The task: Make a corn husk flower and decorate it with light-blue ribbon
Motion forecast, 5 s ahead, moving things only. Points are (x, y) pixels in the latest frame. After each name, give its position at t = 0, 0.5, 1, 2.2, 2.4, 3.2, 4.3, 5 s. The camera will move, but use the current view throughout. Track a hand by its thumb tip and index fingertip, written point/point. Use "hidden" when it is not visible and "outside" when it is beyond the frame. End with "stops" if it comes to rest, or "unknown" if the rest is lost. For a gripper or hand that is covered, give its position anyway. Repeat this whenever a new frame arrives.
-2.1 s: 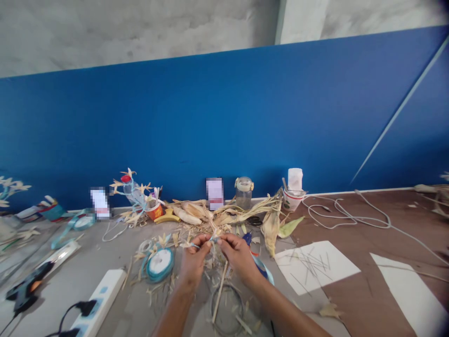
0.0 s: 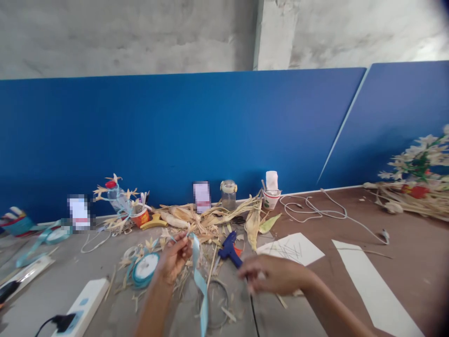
blue hot glue gun: (229, 249) (228, 246) (240, 228) (205, 243) stops
right hand: (252, 280)/(253, 272) (236, 267)/(234, 253) (244, 239)/(243, 230) (210, 266)/(205, 260) (206, 264)/(205, 263) (207, 260)/(209, 263) stops

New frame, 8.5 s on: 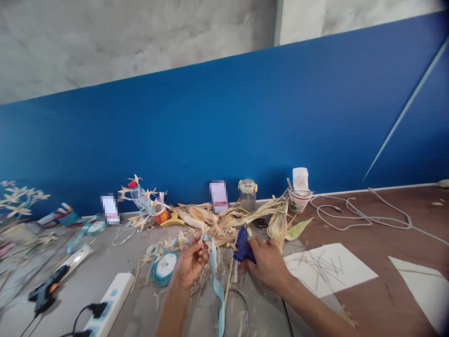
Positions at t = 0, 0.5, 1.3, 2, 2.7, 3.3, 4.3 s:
blue hot glue gun: (243, 246) (250, 239) stops
light-blue ribbon strip: (218, 286) (221, 291) (224, 287) (224, 286) (226, 285) (230, 287) (229, 286)
corn husk flower sprig: (199, 240) (205, 240) (208, 242) (208, 244) (206, 250) stops
right hand: (249, 257)/(249, 249) (224, 242)/(221, 236) (213, 242)/(214, 247) (217, 235)/(221, 242) (217, 244)/(222, 249) (220, 245)/(225, 249) (216, 249)/(222, 252)

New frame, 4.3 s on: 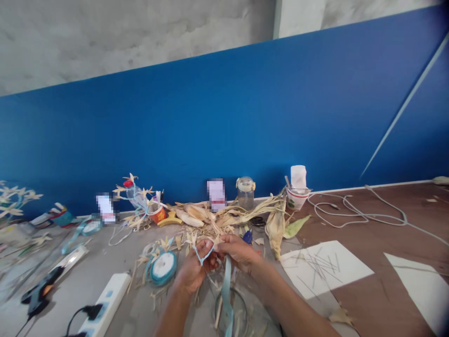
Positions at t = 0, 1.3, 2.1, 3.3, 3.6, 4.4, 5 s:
light-blue ribbon strip: (227, 286) (232, 296) (236, 296) (235, 291) (235, 293) (231, 293) (236, 296)
corn husk flower sprig: (203, 254) (201, 256) (201, 256) (206, 259) (204, 267) (201, 263) (202, 260)
left hand: (213, 243)/(213, 248) (211, 239)/(208, 239) (213, 241)/(210, 238) (211, 243)/(211, 238) (215, 247)/(218, 251) (209, 246)/(210, 247) (209, 246)/(205, 245)
right hand: (213, 249)/(219, 252) (211, 244)/(210, 255) (210, 248)/(208, 254) (216, 251)/(217, 252) (216, 258)/(217, 260) (210, 248)/(216, 262) (213, 248)/(211, 260)

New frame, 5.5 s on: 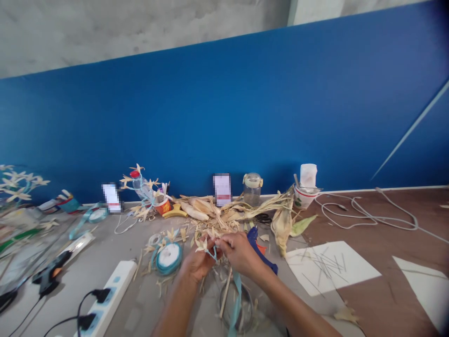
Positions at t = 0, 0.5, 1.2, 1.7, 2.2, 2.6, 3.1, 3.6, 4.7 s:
light-blue ribbon strip: (238, 290) (238, 290) (238, 288) (239, 287) (246, 286) (245, 290) (241, 287) (247, 280) (250, 278)
corn husk flower sprig: (208, 250) (209, 249) (211, 245) (210, 247) (210, 257) (210, 260) (210, 259) (213, 251) (215, 248)
left hand: (220, 239)/(213, 237) (218, 237)/(213, 236) (217, 239)/(215, 236) (215, 237)/(214, 237) (218, 239)/(216, 240) (219, 243)/(217, 242) (219, 242)/(218, 241) (223, 243)/(221, 246) (225, 245)/(222, 245)
right hand: (216, 241)/(219, 256) (218, 240)/(221, 254) (218, 236)/(223, 250) (217, 238)/(222, 252) (219, 245)/(223, 249) (219, 250)/(223, 245) (219, 248)/(224, 250) (223, 240)/(226, 242) (226, 239)/(228, 241)

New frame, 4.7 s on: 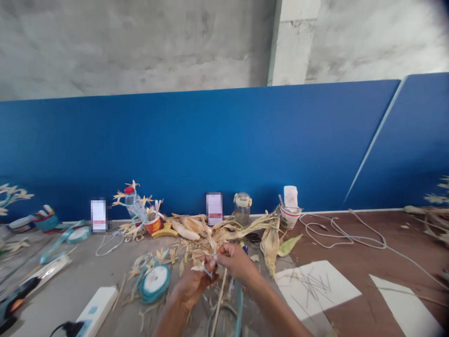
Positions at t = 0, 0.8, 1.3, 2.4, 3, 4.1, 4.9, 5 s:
blue hot glue gun: (245, 250) (245, 250) (245, 250) (245, 250) (245, 250) (240, 265) (251, 251) (258, 251)
light-blue ribbon strip: (240, 298) (242, 300) (244, 315) (249, 314) (248, 315) (243, 303) (246, 286) (234, 302)
corn husk flower sprig: (206, 266) (205, 272) (202, 280) (203, 281) (202, 275) (200, 277) stops
left hand: (216, 262)/(213, 262) (212, 256)/(213, 267) (216, 264)/(212, 278) (216, 263)/(213, 264) (216, 265)/(210, 265) (214, 263)/(207, 265) stops
right hand: (217, 257)/(219, 259) (216, 262)/(219, 265) (219, 268)/(216, 274) (217, 266)/(221, 271) (216, 266)/(220, 271) (250, 282)/(246, 266) (254, 261)/(251, 254) (257, 265)/(248, 255)

